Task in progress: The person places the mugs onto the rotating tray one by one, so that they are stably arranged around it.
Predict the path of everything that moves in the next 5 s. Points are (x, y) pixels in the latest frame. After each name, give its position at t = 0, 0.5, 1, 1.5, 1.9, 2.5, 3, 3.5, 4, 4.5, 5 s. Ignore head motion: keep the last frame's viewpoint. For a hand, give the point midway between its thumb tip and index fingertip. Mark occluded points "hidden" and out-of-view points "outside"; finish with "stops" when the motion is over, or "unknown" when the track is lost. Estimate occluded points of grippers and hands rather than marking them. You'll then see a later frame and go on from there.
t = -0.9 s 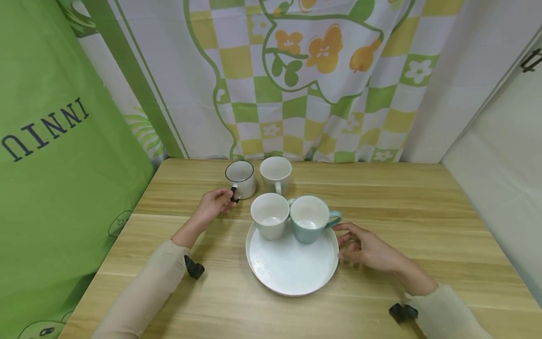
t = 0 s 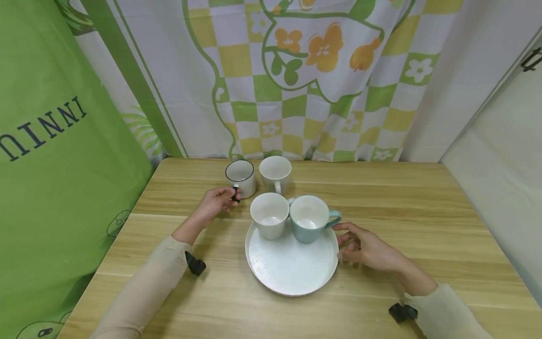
white mug with black rim and handle: (241, 179) (241, 179) (241, 180) (236, 178) (234, 176) (234, 171) (239, 170) (247, 171) (259, 178) (273, 192) (290, 211)
left hand: (242, 192) (243, 192) (241, 193) (236, 192) (234, 190) (233, 187) (235, 187) (241, 190) (250, 199) (261, 216) (273, 236)

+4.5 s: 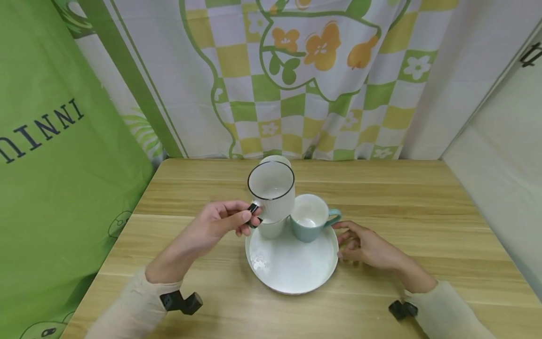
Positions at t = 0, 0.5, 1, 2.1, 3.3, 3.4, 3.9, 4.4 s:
white mug with black rim and handle: (272, 191) (289, 209) (303, 228) (316, 253) stops
left hand: (260, 215) (272, 234) (282, 254) (296, 276) (300, 276) (300, 276) (301, 276) (294, 275)

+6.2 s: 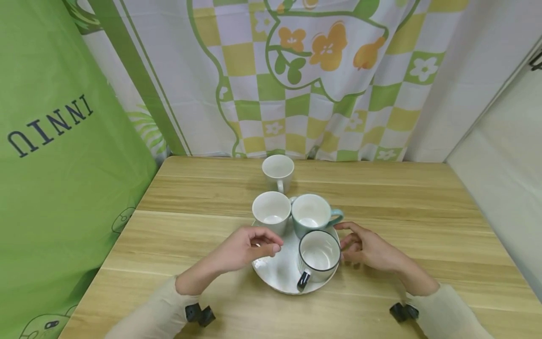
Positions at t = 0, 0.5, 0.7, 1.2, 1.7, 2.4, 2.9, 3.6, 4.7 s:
left hand: (284, 247) (274, 232) (272, 224) (271, 211) (271, 198) (271, 184) (270, 180) (272, 180) (282, 187)

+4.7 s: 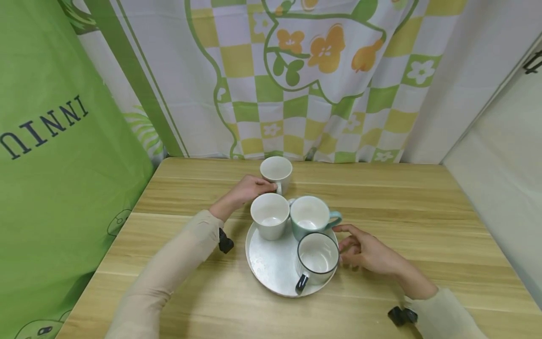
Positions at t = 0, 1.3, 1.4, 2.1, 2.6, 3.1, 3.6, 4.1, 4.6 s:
left hand: (280, 189) (271, 187) (270, 187) (266, 187) (260, 186) (262, 187) stops

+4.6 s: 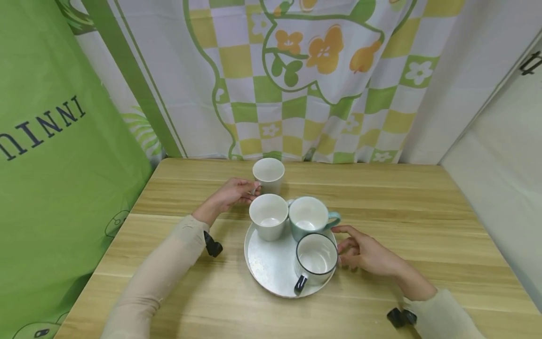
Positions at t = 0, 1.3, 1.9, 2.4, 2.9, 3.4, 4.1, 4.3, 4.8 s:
plain white mug: (268, 175) (266, 175) (261, 172) (253, 170) (247, 167) (241, 169) (241, 180) (244, 187) (254, 207)
left hand: (264, 187) (258, 187) (252, 184) (244, 181) (236, 179) (228, 182) (222, 198) (223, 206) (228, 227)

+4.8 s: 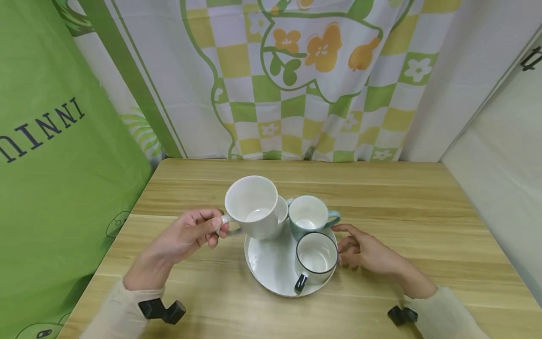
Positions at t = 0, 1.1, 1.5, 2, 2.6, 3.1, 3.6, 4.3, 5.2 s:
plain white mug: (253, 206) (271, 241) (270, 247) (273, 251) stops
left hand: (227, 226) (240, 257) (240, 260) (245, 262) (247, 261) (248, 261) (249, 261) (247, 253) (251, 245)

